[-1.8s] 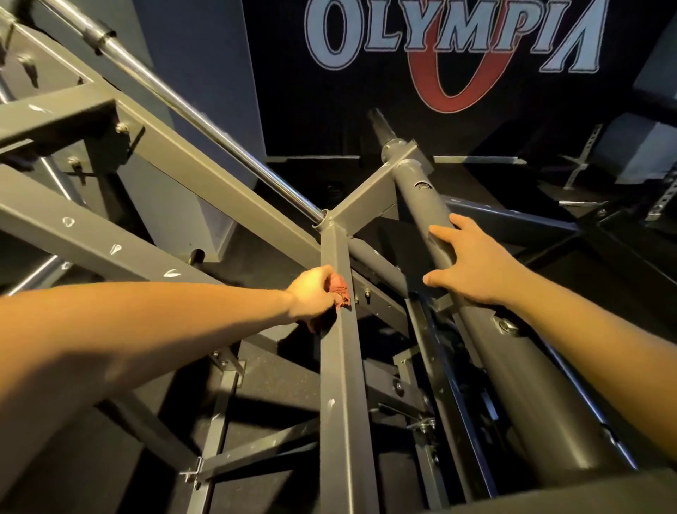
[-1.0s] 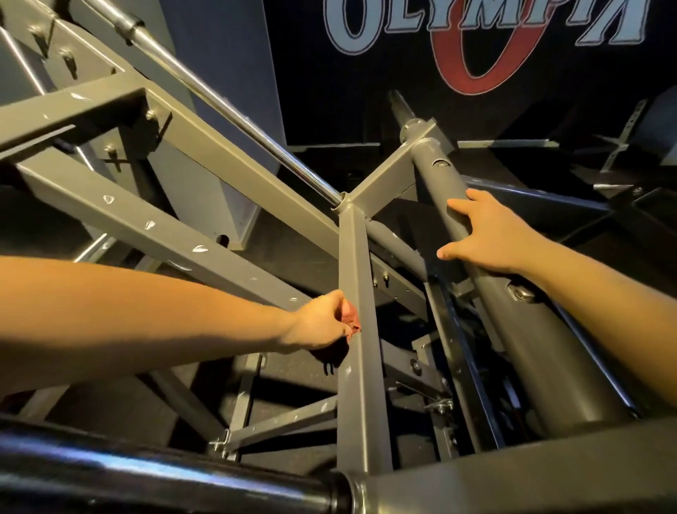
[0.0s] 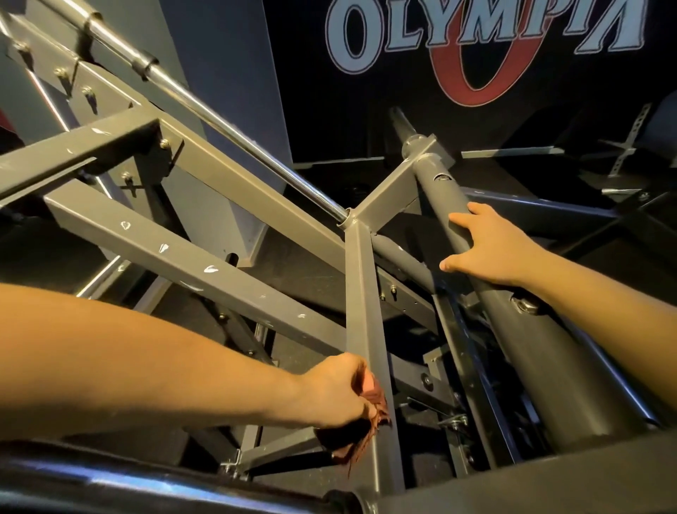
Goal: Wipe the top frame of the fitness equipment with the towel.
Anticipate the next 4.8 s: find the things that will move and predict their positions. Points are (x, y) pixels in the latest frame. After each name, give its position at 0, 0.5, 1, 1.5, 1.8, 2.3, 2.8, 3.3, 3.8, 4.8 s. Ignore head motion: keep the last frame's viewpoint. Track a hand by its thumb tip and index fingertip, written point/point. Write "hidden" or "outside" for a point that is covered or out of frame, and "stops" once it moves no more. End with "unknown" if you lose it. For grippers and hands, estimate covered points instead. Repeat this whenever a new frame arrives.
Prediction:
reddish-brown towel: (367, 411) (373, 251) (380, 284) (394, 381) (396, 448) (358, 468) outside outside outside outside
left hand: (373, 404)/(370, 383) (374, 243)/(373, 234) (379, 285)/(386, 285) (394, 374)/(404, 384) (398, 434)/(411, 446) (366, 437)/(389, 471) outside outside outside outside
right hand: (436, 265)/(450, 220) (448, 263)/(450, 213) (448, 260)/(452, 211) (442, 262)/(457, 213) (467, 304)/(491, 248) (479, 404)/(501, 348) outside outside outside outside

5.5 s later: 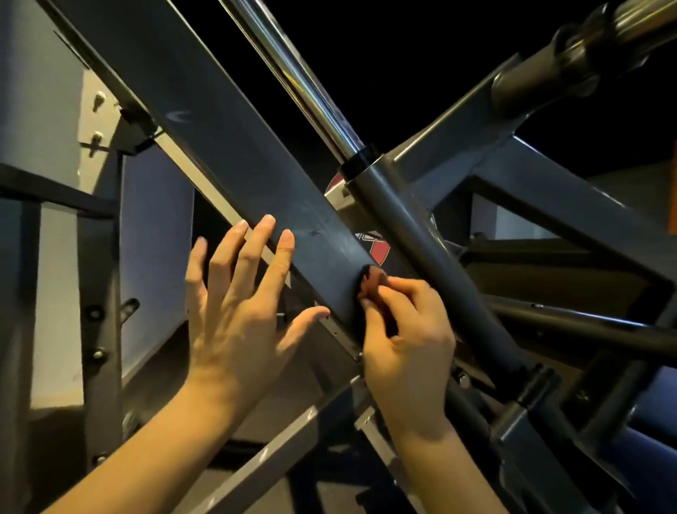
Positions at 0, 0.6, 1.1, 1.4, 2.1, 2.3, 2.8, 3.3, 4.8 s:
reddish-brown towel: (372, 285) (395, 333) (372, 310) (309, 203) (333, 248) (250, 170) (219, 117) (143, 81) (89, 48)
left hand: (320, 302)/(280, 233) (309, 293)/(274, 233) (287, 282)/(264, 224) (254, 240)/(229, 175) (223, 258)/(221, 183) (200, 200)/(197, 160) (120, 76)/outside (49, 13)/outside outside
right hand: (372, 307)/(377, 288) (390, 348)/(396, 319) (373, 329)/(374, 307) (316, 216)/(318, 203) (336, 260)/(338, 243) (259, 181)/(263, 170) (226, 137)/(233, 116) (162, 84)/(173, 78) (128, 57)/(123, 36)

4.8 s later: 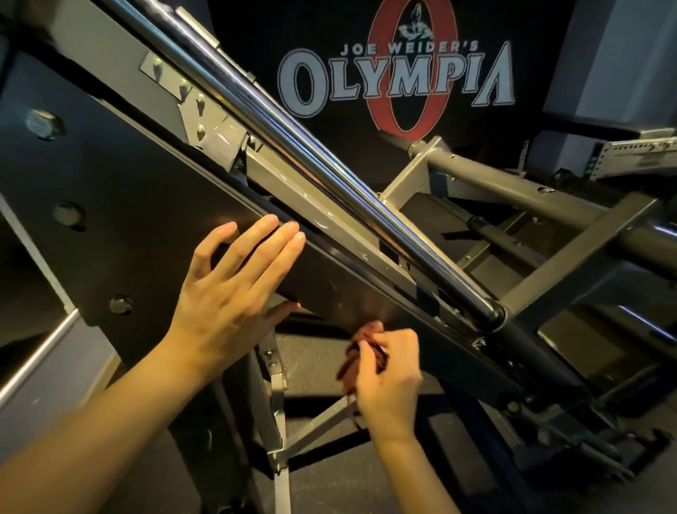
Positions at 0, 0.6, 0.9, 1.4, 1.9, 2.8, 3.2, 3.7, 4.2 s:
reddish-brown towel: (360, 359) (372, 353) (300, 301) (317, 313) (285, 281) (485, 266) (478, 133) (410, 129) (321, 167)
left hand: (287, 287)/(287, 223) (255, 271)/(254, 202) (252, 266)/(253, 204) (254, 268)/(255, 206) (252, 266)/(254, 207) (489, 254)/(450, 227) (478, 125)/(464, 124) (411, 139)/(392, 118) (298, 177)/(288, 157)
right hand: (367, 340)/(369, 340) (386, 336)/(389, 340) (312, 282)/(316, 285) (330, 291)/(332, 294) (286, 262)/(292, 258) (502, 239)/(490, 234) (514, 88)/(475, 104) (411, 108)/(407, 102) (320, 170)/(318, 164)

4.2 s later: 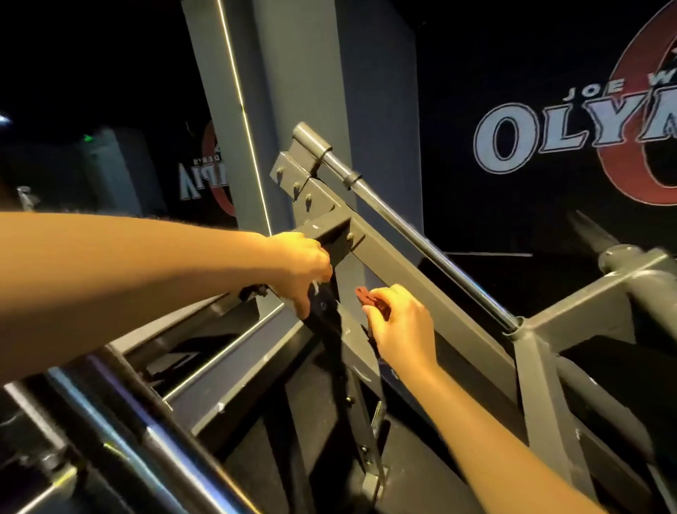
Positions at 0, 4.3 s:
reddish-brown towel: (369, 300) (475, 448)
right hand: (364, 304)/(368, 294) (453, 451)/(483, 430)

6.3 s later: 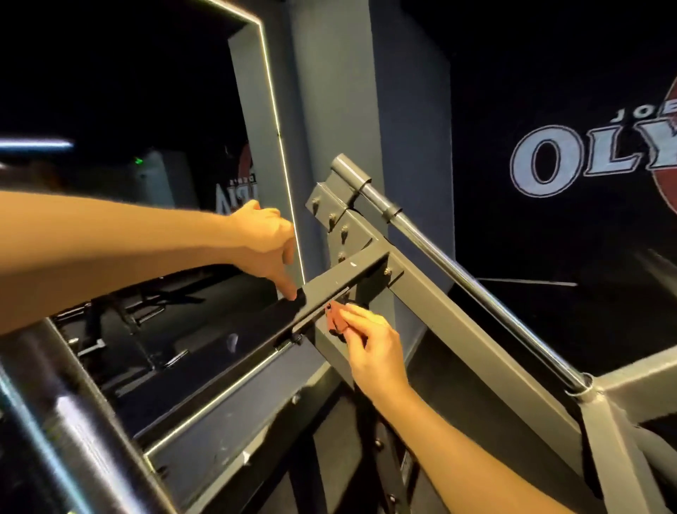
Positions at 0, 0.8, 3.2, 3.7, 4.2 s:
reddish-brown towel: (336, 318) (343, 258) hidden hidden (283, 303)
left hand: (302, 303)/(284, 265) (300, 330)/(288, 301) unknown
right hand: (349, 326)/(340, 304) (343, 267)/(346, 248) unknown

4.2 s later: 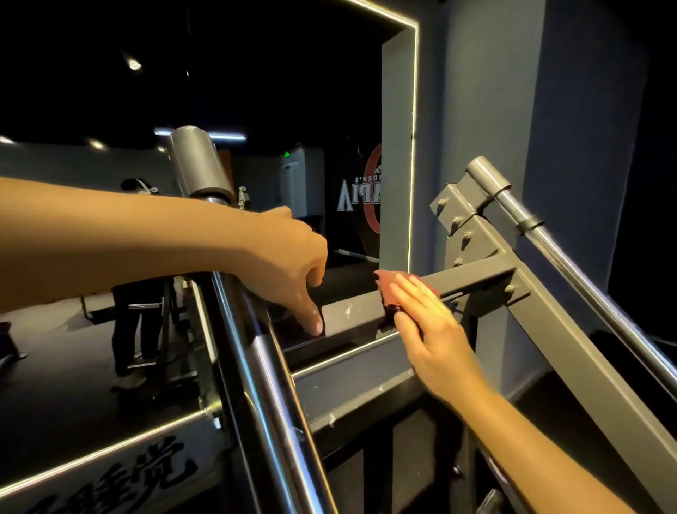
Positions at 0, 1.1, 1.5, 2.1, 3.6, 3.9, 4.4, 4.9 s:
reddish-brown towel: (397, 287) (362, 298) (338, 309) (323, 341) outside outside hidden hidden
left hand: (315, 334)/(283, 299) (293, 281)/(291, 306) (291, 280)/(298, 305) (289, 277)/(310, 289) outside outside unknown
right hand: (398, 312)/(391, 277) (378, 320)/(367, 293) (341, 310)/(337, 294) (305, 337)/(298, 333) unknown

